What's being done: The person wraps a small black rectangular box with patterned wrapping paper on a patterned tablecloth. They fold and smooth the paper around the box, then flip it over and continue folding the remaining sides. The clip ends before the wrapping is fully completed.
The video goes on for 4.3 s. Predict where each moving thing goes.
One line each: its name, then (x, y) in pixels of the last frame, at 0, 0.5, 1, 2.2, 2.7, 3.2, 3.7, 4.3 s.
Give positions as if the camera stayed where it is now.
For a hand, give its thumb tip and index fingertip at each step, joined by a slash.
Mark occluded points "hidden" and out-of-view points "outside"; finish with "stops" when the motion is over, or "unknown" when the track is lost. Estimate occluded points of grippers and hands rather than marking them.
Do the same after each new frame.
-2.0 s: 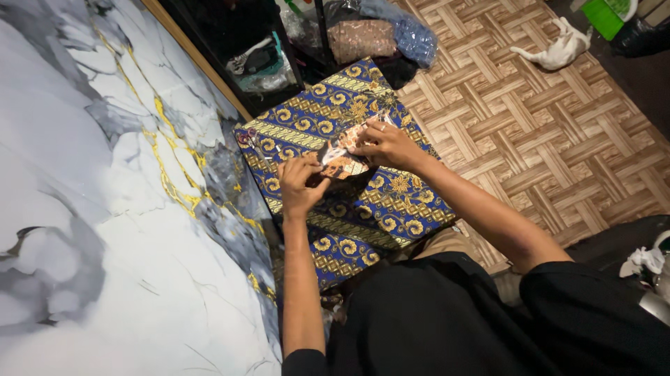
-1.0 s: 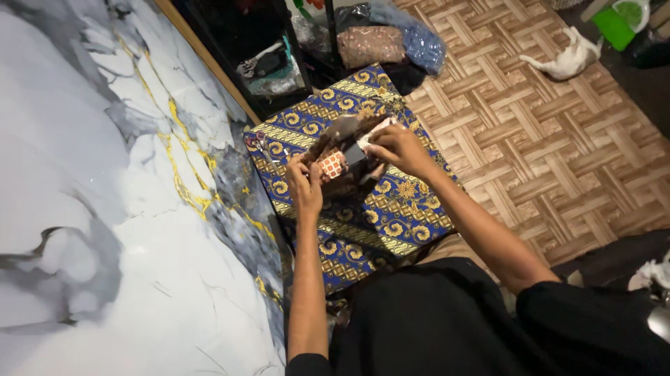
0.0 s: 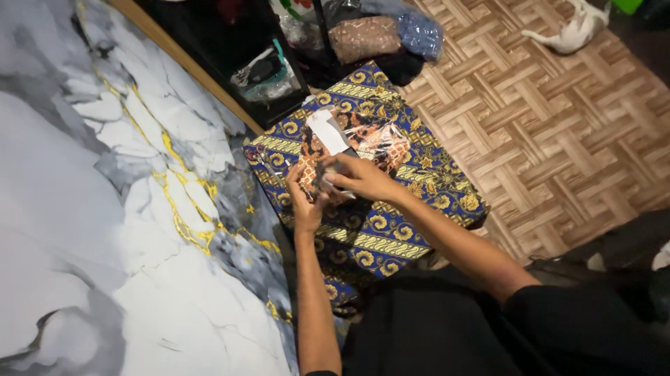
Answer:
left hand: (329, 194)/(301, 164) (336, 200)/(285, 179) (332, 191)/(297, 174) (330, 184)/(304, 170) (322, 182)/(303, 172) (336, 189)/(311, 174) (305, 178)/(315, 177) (336, 191)/(306, 173)
right hand: (326, 176)/(322, 167) (340, 188)/(332, 182) (341, 197)/(328, 190) (428, 109)/(429, 105) (368, 152)/(368, 136) (401, 138)/(413, 108) (407, 113)/(404, 110) (405, 116)/(405, 111)

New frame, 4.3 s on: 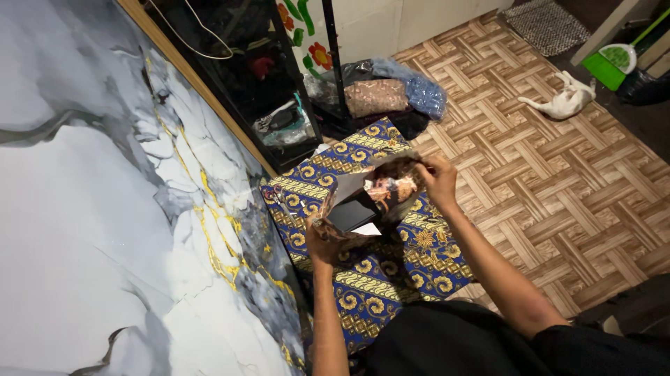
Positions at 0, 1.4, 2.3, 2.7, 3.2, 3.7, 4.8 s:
brown patterned wrapping paper: (365, 196) (367, 201) (363, 209) (359, 215) (367, 202) (374, 212) (365, 210)
small black rectangular box: (356, 210) (376, 201) (368, 216) (367, 212) (360, 211) (374, 217) (365, 219)
left hand: (350, 233)/(321, 214) (340, 230)/(322, 226) (328, 222)/(319, 211) (341, 237)/(309, 215) (334, 237)/(313, 213) (331, 232)/(318, 213) (338, 242)/(308, 218)
right hand: (417, 166)/(417, 161) (419, 197)/(419, 190) (377, 187)/(362, 146) (376, 175)/(370, 172) (353, 225)/(350, 218) (323, 248)/(321, 236) (370, 232)/(367, 223)

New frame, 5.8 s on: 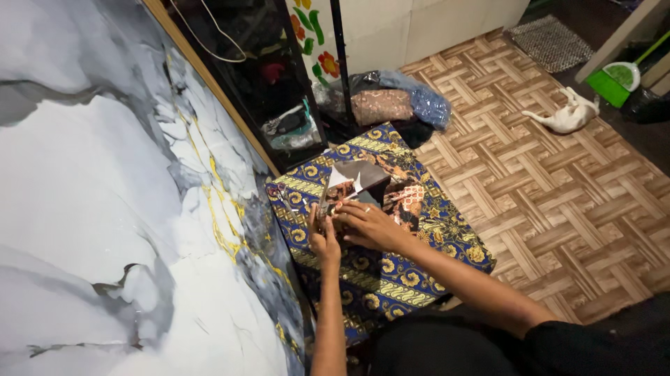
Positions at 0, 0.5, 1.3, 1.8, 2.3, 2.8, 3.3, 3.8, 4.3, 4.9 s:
brown patterned wrapping paper: (370, 196) (372, 199) (371, 200) (369, 197) (371, 198) (373, 198) (375, 198) (377, 196) (372, 210) (368, 203)
left hand: (328, 217)/(314, 204) (332, 224)/(319, 207) (350, 224)/(312, 207) (363, 240)/(333, 206) (354, 232)/(342, 220) (357, 234)/(345, 221) (343, 222)/(335, 224) (340, 222)/(337, 215) stops
right hand: (347, 239)/(337, 215) (340, 231)/(340, 208) (354, 215)/(367, 181) (354, 231)/(352, 232) (359, 255)/(349, 214) (356, 217)/(354, 208) (353, 200)/(364, 183) (345, 214)/(337, 207) (343, 200)/(343, 195) (344, 191)/(346, 180)

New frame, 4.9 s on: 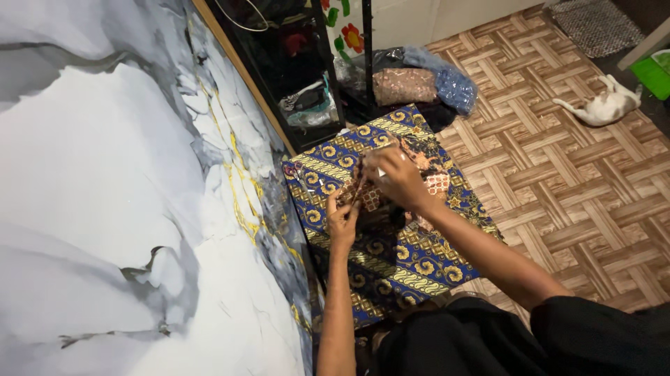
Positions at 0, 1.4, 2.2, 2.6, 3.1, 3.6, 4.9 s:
brown patterned wrapping paper: (389, 188) (391, 185) (389, 181) (399, 177) (400, 177) (399, 175) (400, 169)
left hand: (360, 202)/(359, 201) (352, 192)/(342, 192) (351, 192)/(342, 188) (351, 194)/(345, 191) (370, 194)/(358, 193) (377, 194)/(362, 188) (395, 186)/(364, 184)
right hand: (366, 175)/(368, 163) (432, 186)/(408, 177) (425, 177)/(424, 160) (447, 153)/(454, 150) (443, 150)/(452, 146) (423, 174)/(441, 162) (397, 196)/(396, 167)

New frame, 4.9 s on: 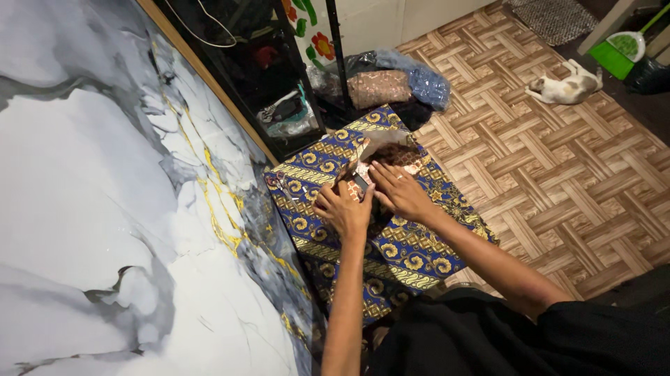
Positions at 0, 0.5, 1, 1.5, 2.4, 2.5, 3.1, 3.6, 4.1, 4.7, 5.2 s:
brown patterned wrapping paper: (377, 167) (376, 172) (375, 175) (380, 173) (375, 170) (383, 169) (378, 178) (369, 181) stops
left hand: (373, 185)/(344, 185) (372, 182)/(341, 184) (372, 184)/(342, 185) (371, 187)/(342, 191) (372, 189)/(335, 188) (363, 187)/(337, 186) (379, 193)/(338, 183) (379, 186)/(342, 173) (401, 174)/(398, 172) (425, 168)/(422, 159) (353, 206)/(331, 194)
right hand: (376, 194)/(372, 166) (405, 153)/(406, 140) (395, 185)/(387, 170) (416, 138)/(418, 131) (406, 188)/(406, 186) (421, 190)/(423, 185) (407, 176)/(401, 149) (401, 184)/(390, 160) (404, 176)/(403, 146) (414, 184)/(408, 165) (407, 173)/(405, 172)

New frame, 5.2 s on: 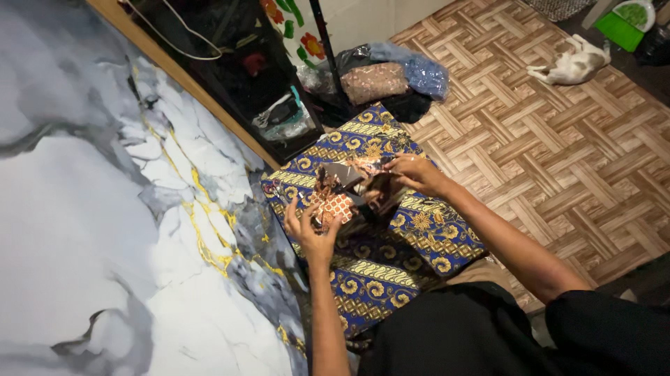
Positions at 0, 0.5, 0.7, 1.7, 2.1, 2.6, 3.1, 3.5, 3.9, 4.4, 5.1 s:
left hand: (340, 216)/(317, 206) (336, 209)/(320, 200) (337, 208)/(307, 198) (332, 204)/(327, 203) (334, 197)/(325, 201) (333, 197)/(327, 198) (333, 196)/(327, 198) (331, 197)/(326, 197) (329, 198)/(326, 198) (330, 197)/(327, 197) (328, 194)/(317, 195)
right hand: (394, 178)/(393, 177) (382, 168)/(386, 163) (376, 172)/(379, 162) (377, 175)/(384, 168) (375, 180)/(386, 172) (372, 183)/(373, 157) (349, 181)/(341, 157) (348, 181)/(339, 166) (347, 171)/(341, 165) (354, 162)/(345, 150) (404, 191)/(398, 185)

